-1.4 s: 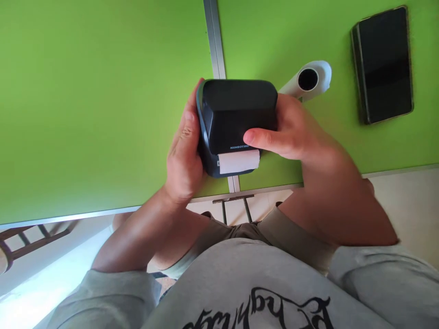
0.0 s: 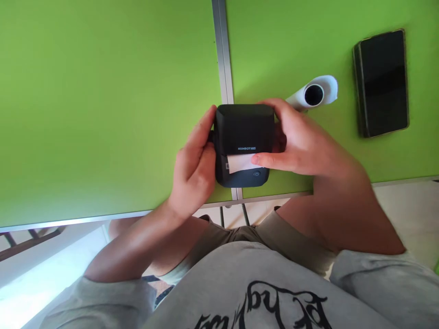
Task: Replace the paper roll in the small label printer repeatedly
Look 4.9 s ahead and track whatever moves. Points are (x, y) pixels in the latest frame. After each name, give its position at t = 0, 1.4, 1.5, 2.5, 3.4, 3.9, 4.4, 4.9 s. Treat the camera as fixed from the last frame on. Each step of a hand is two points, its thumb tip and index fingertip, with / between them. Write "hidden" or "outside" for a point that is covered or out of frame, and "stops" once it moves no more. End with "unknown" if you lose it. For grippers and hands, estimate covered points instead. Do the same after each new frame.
black label printer: (244, 145) (254, 147) stops
white paper roll with narrow core: (241, 163) (256, 139) (256, 140) (418, 57) (371, 73) stops
thin paper roll with wide black core: (311, 96) (311, 96) (311, 96) (311, 96) (311, 96) (309, 95) (307, 97) (302, 100)
left hand: (216, 141)/(219, 108) (261, 201)/(244, 119) (262, 202)/(244, 118) (260, 197)/(252, 127) (259, 191)/(253, 128) (261, 191)/(255, 128) (259, 190)/(253, 129) (258, 190)/(253, 130)
right hand: (244, 162)/(251, 110) (261, 131)/(255, 129) (259, 137)/(251, 131) (402, 46)/(398, 36) (331, 89)/(365, 37) (289, 110)/(302, 81) (286, 112)/(318, 57) (284, 110)/(310, 61)

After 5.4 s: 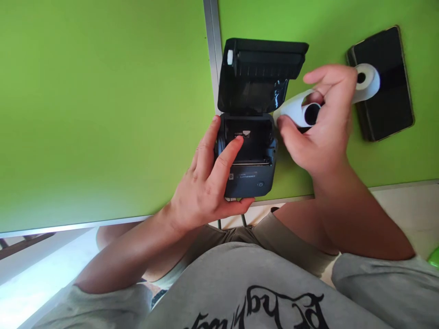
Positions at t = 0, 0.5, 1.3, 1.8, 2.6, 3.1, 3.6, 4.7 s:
thin paper roll with wide black core: (299, 111) (290, 111) (288, 122) (321, 116) (295, 131) (258, 133) (249, 138) (250, 153)
left hand: (254, 198)/(246, 136) (255, 200)/(248, 137) (253, 199)/(247, 140) (254, 198)/(246, 139) (259, 205)/(245, 140) (258, 204)/(232, 133) (258, 203)/(240, 136) (246, 193)/(252, 170)
right hand: (276, 120)/(300, 82) (274, 128)/(290, 94) (286, 132)/(282, 106) (316, 115)/(329, 79) (285, 152)/(303, 98) (255, 144)/(255, 137) (258, 140)/(255, 146) (268, 166)/(274, 176)

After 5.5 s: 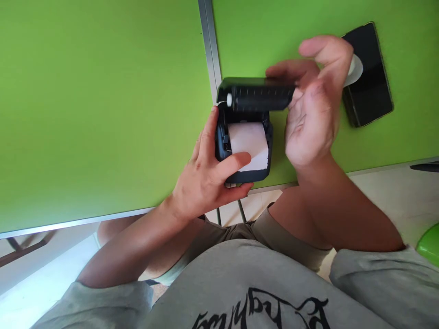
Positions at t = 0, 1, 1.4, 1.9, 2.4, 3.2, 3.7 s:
thin paper roll with wide black core: (248, 142) (252, 160) stops
left hand: (246, 181)/(248, 160) (246, 180)/(249, 157) (248, 181)/(245, 132) (249, 179)/(245, 133) (254, 188)/(223, 122) (252, 191)/(223, 122) (249, 192)/(218, 124)
right hand: (305, 89)/(297, 50) (245, 127)/(249, 108) (246, 140)/(242, 111) (245, 143)/(237, 112) (254, 122)/(239, 107) (253, 123)/(242, 108) (262, 89)/(260, 108)

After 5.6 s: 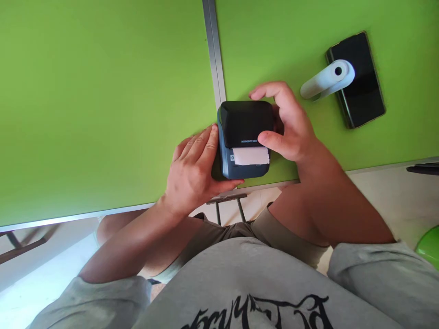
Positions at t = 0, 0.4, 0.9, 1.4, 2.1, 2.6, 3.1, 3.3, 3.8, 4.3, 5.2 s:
white paper roll with narrow core: (327, 80) (327, 80) (327, 80) (327, 80) (327, 80) (327, 80) (327, 80) (330, 79) (334, 68) (245, 124) (241, 137)
thin paper roll with wide black core: (251, 156) (249, 146) (249, 146) (246, 135) (327, 80) (287, 93) (286, 85) stops
left hand: (245, 184)/(223, 123) (246, 182)/(221, 126) (246, 180)/(220, 127) (246, 181)/(219, 127) (247, 181)/(218, 127) (245, 180)/(218, 128) (245, 181)/(217, 128) (245, 181)/(217, 128) (244, 179)/(218, 127) (243, 180)/(218, 127) (241, 181)/(234, 133)

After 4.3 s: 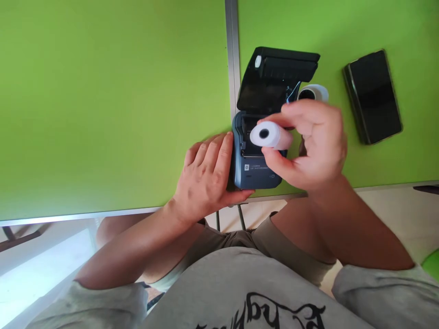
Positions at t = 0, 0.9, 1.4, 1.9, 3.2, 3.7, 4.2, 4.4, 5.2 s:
white paper roll with narrow core: (270, 136) (259, 146) (263, 150) (263, 152) (265, 167) (266, 166) (266, 167) (265, 168) (261, 142)
left hand: (255, 190)/(233, 134) (252, 190)/(250, 142) (249, 189)/(253, 162) (247, 188)/(254, 164) (250, 184)/(251, 151) (255, 189)/(238, 133) (252, 190)/(241, 133) (252, 189)/(239, 135) (254, 190)/(237, 138)
right hand: (263, 146)/(269, 108) (257, 160)/(262, 168) (293, 124)/(299, 101) (312, 118)/(321, 105) (261, 147)/(294, 162) (273, 131)/(304, 153) (270, 141)/(298, 143) (269, 153)/(295, 136) (268, 134)/(269, 136)

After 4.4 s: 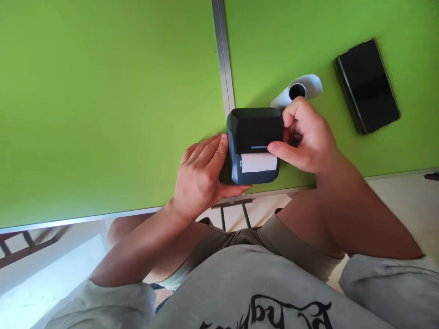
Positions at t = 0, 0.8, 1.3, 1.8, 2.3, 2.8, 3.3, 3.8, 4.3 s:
white paper roll with narrow core: (259, 163) (254, 139) (254, 137) (295, 112) (352, 77) (336, 78) stops
thin paper roll with wide black core: (296, 92) (296, 92) (296, 92) (296, 92) (296, 92) (296, 92) (290, 96) (291, 110) (289, 112)
right hand: (262, 148)/(287, 130) (262, 130)/(262, 132) (258, 137)/(251, 130) unknown

